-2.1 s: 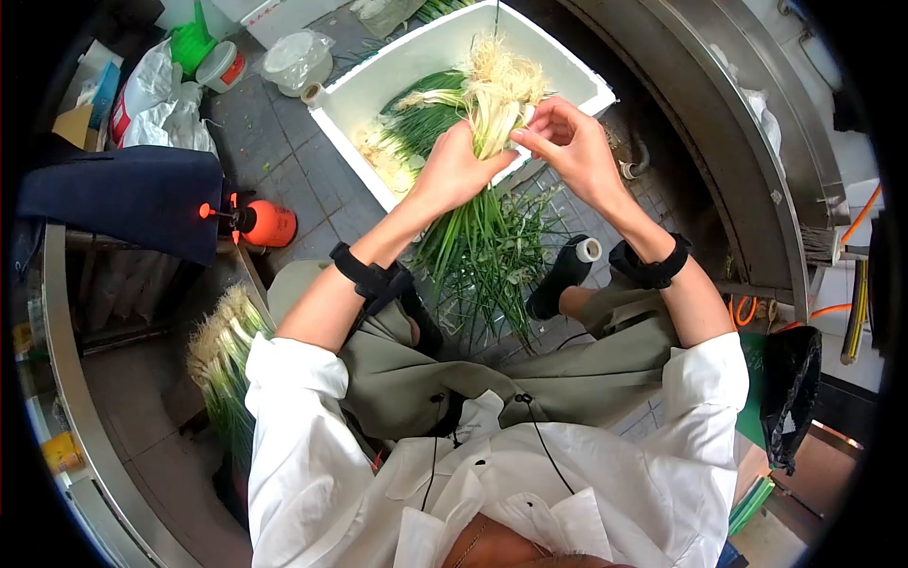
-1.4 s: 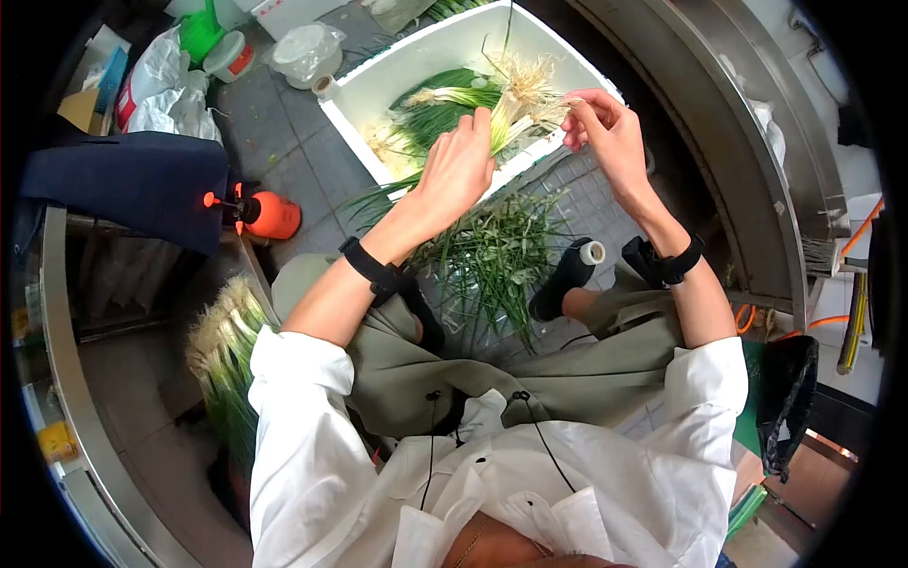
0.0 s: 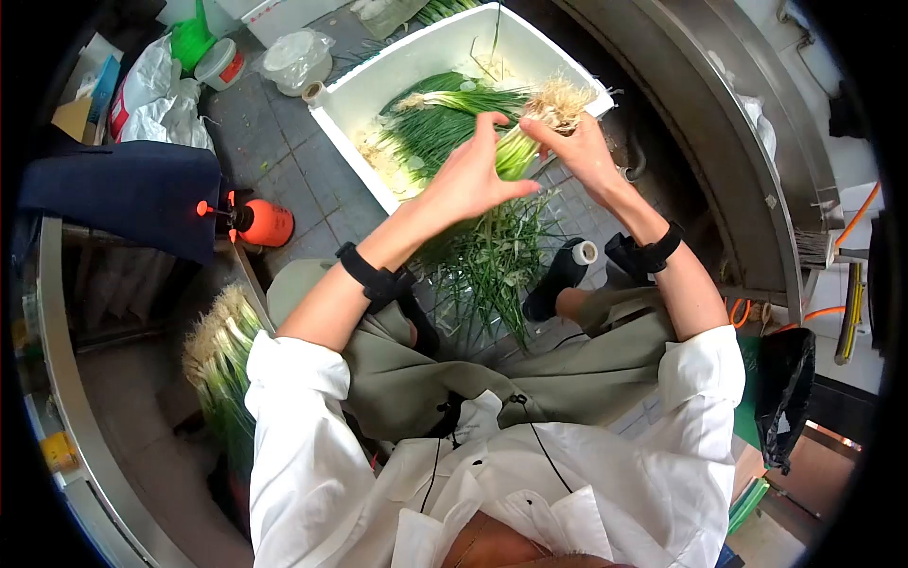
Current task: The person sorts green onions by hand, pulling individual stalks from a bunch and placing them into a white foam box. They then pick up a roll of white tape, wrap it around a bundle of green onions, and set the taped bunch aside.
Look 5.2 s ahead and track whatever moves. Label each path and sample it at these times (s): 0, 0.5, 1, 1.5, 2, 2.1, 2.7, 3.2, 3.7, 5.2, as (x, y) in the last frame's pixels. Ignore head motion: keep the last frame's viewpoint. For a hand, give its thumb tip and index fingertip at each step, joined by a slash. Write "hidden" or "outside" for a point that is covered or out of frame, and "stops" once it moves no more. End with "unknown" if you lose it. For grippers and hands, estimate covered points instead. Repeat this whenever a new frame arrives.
bunch of green onions: (497, 170) (497, 179) (502, 180) (511, 183) (492, 171) (492, 171) (487, 175) (480, 162) (516, 179) (537, 181)
left hand: (524, 180)/(502, 115) (538, 182)/(535, 171) (546, 179)/(535, 157) (543, 184)/(542, 178) (519, 158)/(507, 131) (522, 163)/(510, 132) (518, 164)/(499, 141) (519, 157)/(513, 141) (538, 185)/(518, 145) (568, 179)/(562, 169)
right hand: (524, 120)/(525, 125) (534, 131)/(526, 86) (552, 86)/(529, 78) (533, 102)/(534, 92) (537, 137)/(542, 127) (526, 146)/(528, 128) (518, 153)/(525, 143) (571, 164)/(568, 125) (538, 114)/(544, 134) (548, 115)/(548, 113)

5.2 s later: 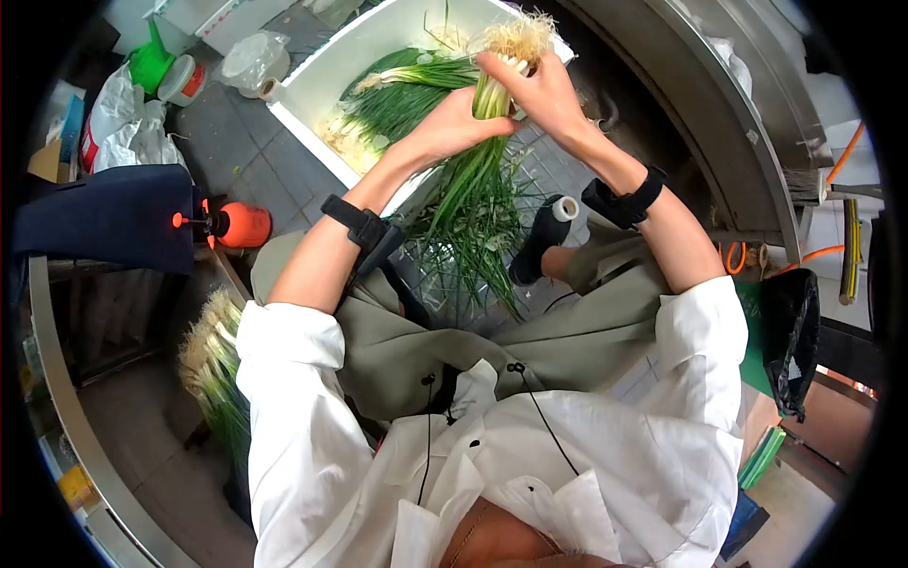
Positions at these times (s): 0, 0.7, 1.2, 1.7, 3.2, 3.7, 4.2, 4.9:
bunch of green onions: (487, 131) (451, 119) (399, 106) (425, 117) (427, 127) (455, 159) (448, 164) (445, 161)
left hand: (519, 124)/(513, 116) (490, 114)/(483, 106) (420, 94)/(438, 85) (456, 109)/(452, 103) (446, 135)/(435, 104) (463, 161)/(473, 136) (454, 163)/(463, 135) (467, 169)/(466, 139)
right hand: (483, 61)/(489, 61) (469, 34)/(469, 45) (549, 78)/(554, 66) (496, 76)/(491, 62) (624, 129)/(627, 122) (511, 119)/(496, 104) (556, 70)/(551, 55) (502, 101)/(501, 95)

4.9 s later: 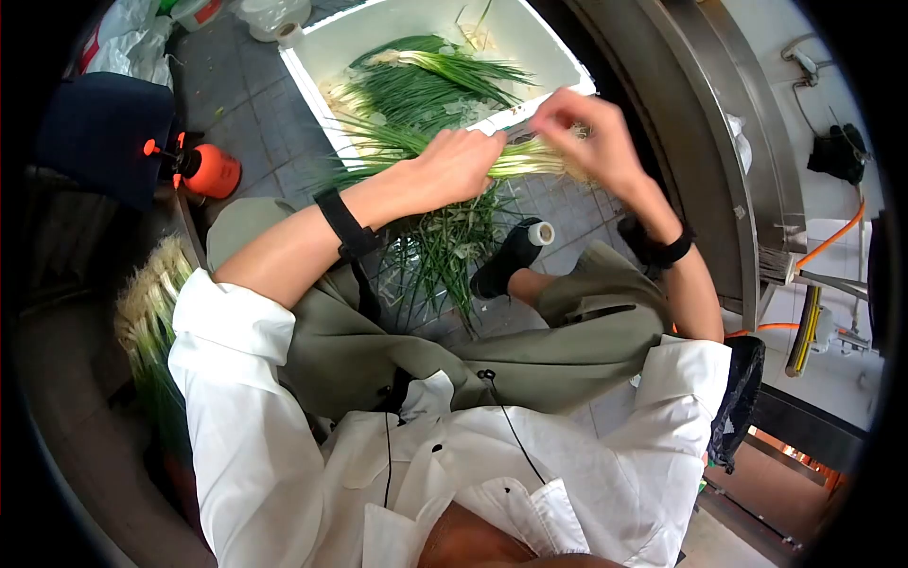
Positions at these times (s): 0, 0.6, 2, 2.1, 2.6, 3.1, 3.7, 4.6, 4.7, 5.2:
left hand: (482, 174)/(490, 143) (475, 167)/(467, 121) (475, 176)/(475, 127) (473, 177)/(473, 129) (473, 174)/(474, 133) (470, 182)/(475, 141) (470, 176)/(475, 134) (469, 176)/(469, 142) (472, 176)/(469, 148) (500, 155)/(490, 154)
right hand: (549, 119)/(549, 112) (607, 109)/(605, 94) (576, 79)/(576, 79) (610, 105)/(606, 87) (515, 148)/(510, 135) (509, 160)/(511, 150) (502, 165)/(509, 151) (627, 169)/(624, 131) (619, 166)/(620, 132) (568, 210)/(572, 201)

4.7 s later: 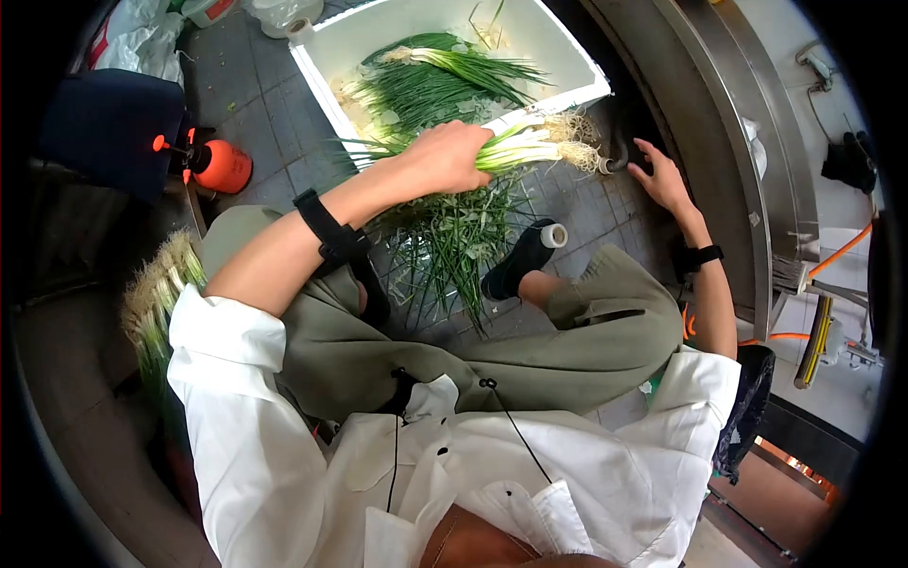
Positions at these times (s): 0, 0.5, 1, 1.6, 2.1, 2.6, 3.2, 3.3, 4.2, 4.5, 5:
bunch of green onions: (457, 153) (467, 150) (463, 141) (482, 136) (454, 130) (449, 128) (477, 145) (475, 151) (462, 142) (454, 133) (456, 181)
roll of white tape: (553, 236) (553, 236) (556, 237) (604, 156) (529, 152) (532, 158) (533, 147) (533, 147) (529, 151) (537, 142) (536, 144)
left hand: (483, 176)/(481, 148) (512, 156)/(501, 155) (492, 155)/(481, 155) (537, 140)/(526, 133) (501, 134)/(489, 136) (496, 123)/(487, 132) (495, 87)/(501, 145) (497, 93)/(501, 144) (504, 118)/(504, 122) (484, 104)/(486, 110) (505, 169)/(497, 152)
right hand: (633, 169)/(635, 134) (581, 213)/(585, 204) (548, 245)/(559, 234) (607, 166)/(599, 162) (530, 155)/(539, 145) (523, 142)/(514, 137) (518, 131)/(521, 124) (518, 132)/(521, 124) (517, 140)/(516, 157) (518, 158)/(511, 124) (564, 89)/(504, 100)

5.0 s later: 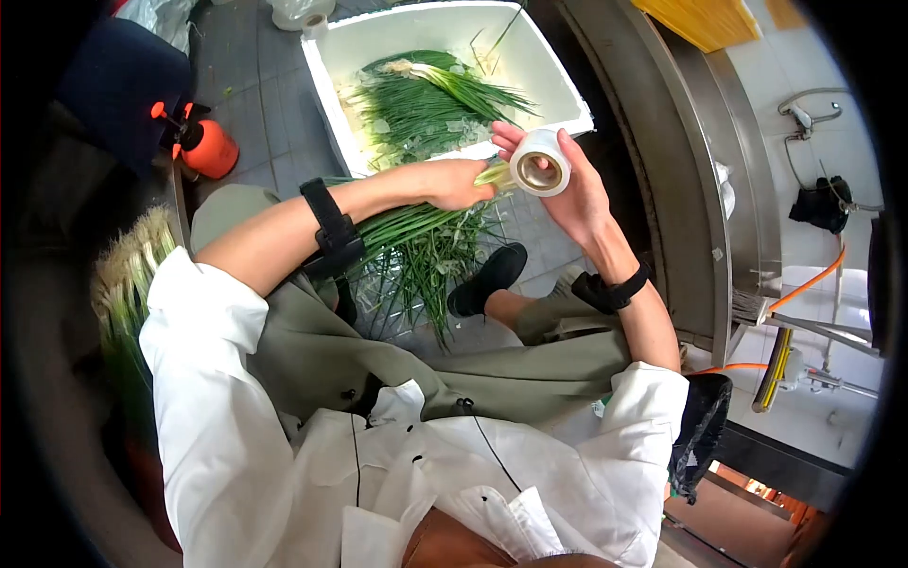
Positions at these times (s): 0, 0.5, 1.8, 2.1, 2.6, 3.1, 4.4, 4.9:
bunch of green onions: (447, 193) (439, 208) (421, 146) (431, 159) (433, 170) (432, 184) (442, 173) (421, 166)
roll of white tape: (541, 165) (517, 174) (520, 173) (536, 168) (519, 163) (522, 147) (523, 134) (498, 121)
left hand: (495, 187)/(488, 171) (484, 214)/(486, 193) (477, 137)/(458, 116) (467, 152)/(462, 126) (468, 182)/(471, 162) (453, 190)/(459, 186) (465, 191)/(474, 158) (457, 181)/(466, 163)
right hand: (566, 121)/(509, 123) (539, 142)/(499, 164) (508, 165)/(502, 153) (515, 166)/(517, 157) (541, 110)/(490, 128) (543, 100)/(496, 130) (543, 101)/(502, 99) (511, 146)/(493, 124)

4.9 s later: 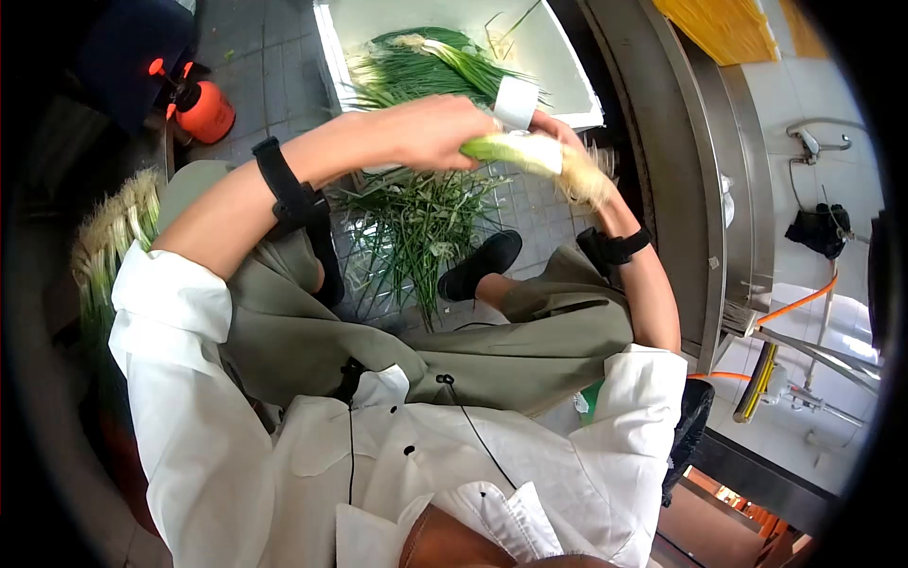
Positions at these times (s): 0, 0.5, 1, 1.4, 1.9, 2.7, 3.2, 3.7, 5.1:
bunch of green onions: (433, 139) (426, 108) (442, 99) (432, 91) (455, 134) (430, 94) (453, 140) (439, 105) (452, 100)
roll of white tape: (516, 102) (496, 128) (503, 140) (497, 158) (558, 116) (503, 148) (549, 123) (516, 125) (509, 137)
left hand: (470, 159)/(482, 141) (468, 130)/(458, 110) (469, 106)/(480, 84) (459, 92)/(470, 68) (467, 133)/(483, 123) (463, 100)/(465, 81) (467, 142)/(485, 131) (479, 123)/(478, 103) (489, 120)/(493, 78)
right hand: (529, 129)/(510, 106) (485, 133)/(484, 132) (500, 135)/(489, 135) (496, 147)/(484, 153) (588, 86)/(546, 75) (490, 147)/(482, 152) (580, 90)/(529, 84) (502, 147)/(514, 118) (514, 131)/(503, 123)

